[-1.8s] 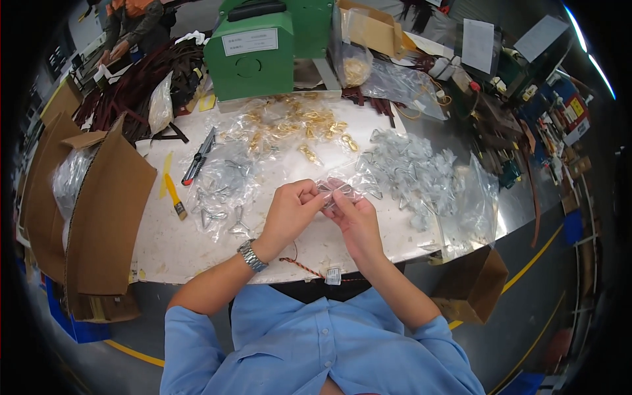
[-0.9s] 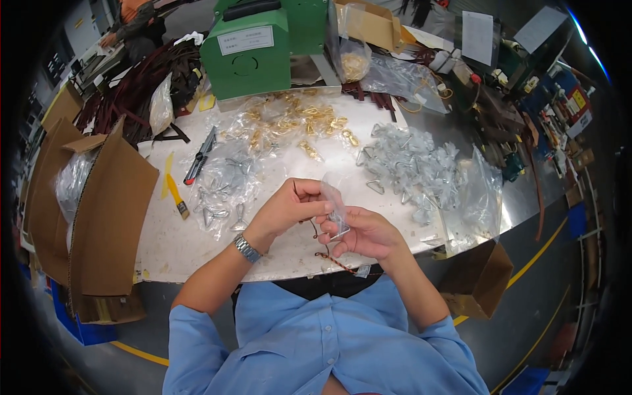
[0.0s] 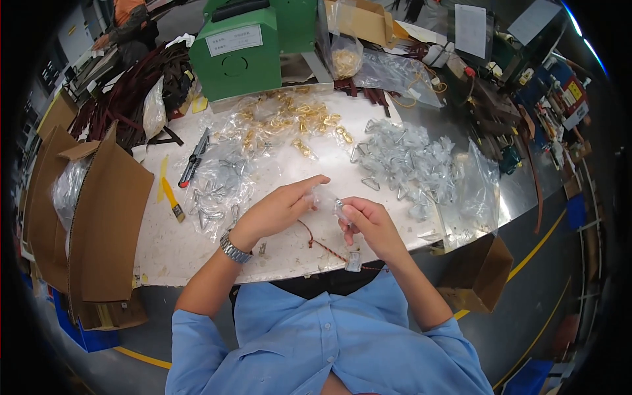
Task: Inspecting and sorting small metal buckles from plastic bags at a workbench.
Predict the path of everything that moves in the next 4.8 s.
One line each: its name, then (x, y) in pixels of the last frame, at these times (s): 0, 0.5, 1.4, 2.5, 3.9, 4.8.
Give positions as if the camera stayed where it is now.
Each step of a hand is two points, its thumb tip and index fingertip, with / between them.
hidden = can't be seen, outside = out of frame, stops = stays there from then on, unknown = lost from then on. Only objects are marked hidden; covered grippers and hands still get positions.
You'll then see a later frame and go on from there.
silver triangular buckle in clear bag: hidden hidden (234, 161) (335, 194) (327, 188) (327, 205)
needle on red tagged cord: (315, 242) (328, 256) (284, 229) (307, 241) stops
left hand: (310, 196)/(328, 190) (329, 218)/(346, 205) (228, 167)/(231, 161) (326, 194)/(328, 197) (314, 189)/(320, 187) (317, 200)/(323, 197)
right hand: (346, 208)/(334, 213) (342, 211)/(331, 205) (379, 175)/(366, 152) (345, 176)/(344, 183) (359, 176)/(339, 180) (332, 206)/(324, 187)

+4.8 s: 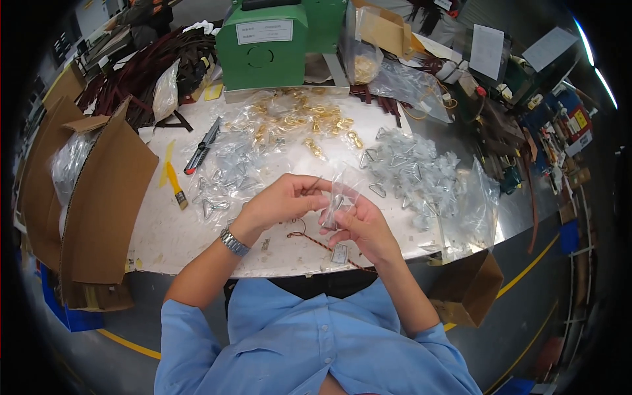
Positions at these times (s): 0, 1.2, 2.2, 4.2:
silver triangular buckle in clear bag: (336, 206) (334, 226) hidden hidden
needle on red tagged cord: (312, 239) (323, 254) (277, 256) (294, 253)
left hand: (327, 200)/(333, 198) (329, 227)/(346, 224) (239, 222)/(236, 205) (316, 187)/(315, 194)
right hand: (341, 208)/(333, 188) (337, 230)/(330, 238) (350, 203)/(349, 179) (325, 188)/(324, 191)

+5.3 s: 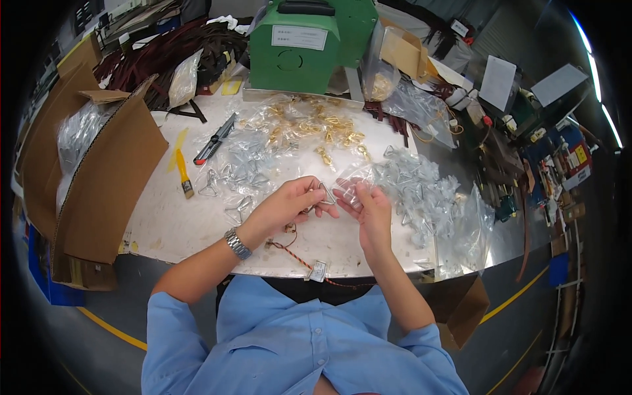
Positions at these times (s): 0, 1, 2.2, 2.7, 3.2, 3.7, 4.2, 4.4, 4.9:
silver triangular buckle in clear bag: (339, 195) (326, 187) (325, 211) (321, 208) (334, 210) (326, 223) (354, 208) hidden hidden
silver triangular buckle in clear bag: (240, 208) (240, 208) (240, 208) (240, 208) (240, 208) (240, 208) (247, 213) (250, 215) (257, 220)
needle on red tagged cord: (293, 255) (303, 252) (304, 254) (304, 253) (303, 249) (310, 256) (301, 255) (269, 256) (274, 263)
left hand: (325, 194)/(324, 201) (309, 179)/(307, 185) (324, 212)/(331, 205) (320, 203)/(321, 203) (305, 185)/(310, 178) (320, 231)/(327, 238) (281, 215)/(286, 207) (237, 208)/(233, 196) (251, 224)/(243, 203)
right hand: (361, 183)/(352, 182) (354, 184)/(336, 180) (327, 213)/(314, 217) (318, 217)/(312, 224) (341, 220)/(333, 231) (328, 229)/(321, 241) (355, 208)/(353, 205) (376, 197)/(380, 175) (270, 218)/(271, 199)

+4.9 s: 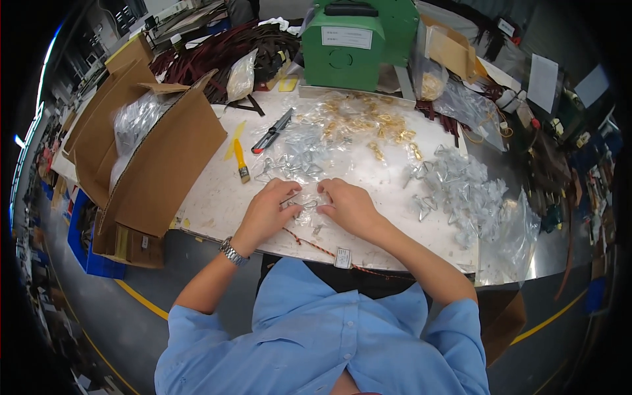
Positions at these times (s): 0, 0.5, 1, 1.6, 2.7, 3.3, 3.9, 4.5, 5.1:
silver triangular buckle in clear bag: (309, 205) (316, 198) (349, 209) (373, 190) (355, 199) (359, 203) (354, 226) (348, 229) (353, 234)
needle on red tagged cord: (321, 249) (317, 248) (331, 247) (329, 248) (341, 257) (345, 262) (350, 266) (366, 273) (351, 268)
left hand: (303, 210)/(297, 190) (310, 203)/(303, 190) (352, 194)/(347, 192) (344, 179)/(344, 186) (342, 197)/(349, 201) (348, 206)/(347, 213) (349, 225)/(359, 218) (346, 230)/(349, 227) (340, 237)/(360, 222)
right hand: (322, 206)/(324, 188) (330, 205)/(336, 199) (354, 211)/(347, 213) (373, 183)/(361, 184) (388, 185)/(367, 185) (369, 201)/(356, 193) (354, 231)/(344, 208) (359, 232)/(340, 241) (361, 234)/(354, 237)

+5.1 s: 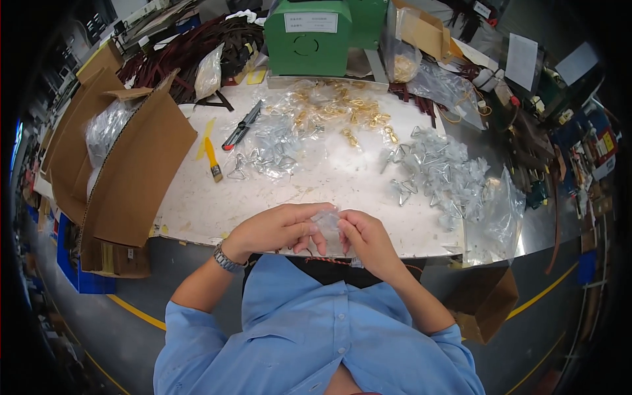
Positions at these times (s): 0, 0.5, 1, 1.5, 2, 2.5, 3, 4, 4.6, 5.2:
silver triangular buckle in clear bag: hidden hidden hidden (295, 149) (335, 180) (338, 196) (347, 190) (341, 203) (347, 204) (335, 208)
needle on red tagged cord: (333, 261) (326, 261) (314, 236) (314, 220) (340, 227) (347, 231) (345, 251) (339, 253) (336, 249) (332, 253)
left hand: (318, 230)/(337, 212) (326, 219)/(338, 209) (293, 178)/(292, 162) (285, 161)/(288, 151) (321, 177)/(326, 172) (325, 177)/(331, 175) (340, 198)/(342, 192) (325, 210)/(327, 214) (333, 205)/(333, 204) (314, 207)/(319, 210)
right hand: (340, 224)/(333, 228) (336, 225)/(331, 225) (413, 186)/(414, 168) (336, 202)/(332, 178) (331, 188)/(324, 179) (340, 195)/(331, 192) (353, 183)/(342, 176) (375, 184)/(352, 182) (370, 191)/(349, 181) (378, 190)/(355, 181)

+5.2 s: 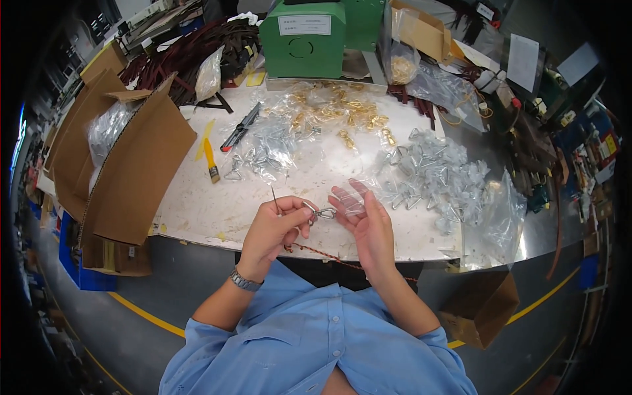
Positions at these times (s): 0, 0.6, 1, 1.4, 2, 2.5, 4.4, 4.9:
silver triangular buckle in clear bag: (329, 210) (333, 207) (330, 204) (331, 232) (323, 223) (324, 227) hidden hidden
needle on red tagged cord: (326, 255) (325, 254) (328, 254) (344, 265) (315, 239) (323, 253) (299, 212) (300, 206)
left hand: (308, 209)/(314, 212) (324, 212)/(330, 220) (325, 210)/(328, 224) (333, 227)/(339, 221) (325, 220)/(328, 224) (310, 226)/(330, 209) (284, 155)/(286, 155) (287, 155)/(290, 152)
right hand: (372, 192)/(350, 183) (353, 195)/(335, 182) (336, 207)/(331, 186) (334, 233)/(313, 217) (341, 224)/(327, 242) (341, 233)/(336, 251) (393, 388)/(320, 357) (405, 387)/(361, 355)

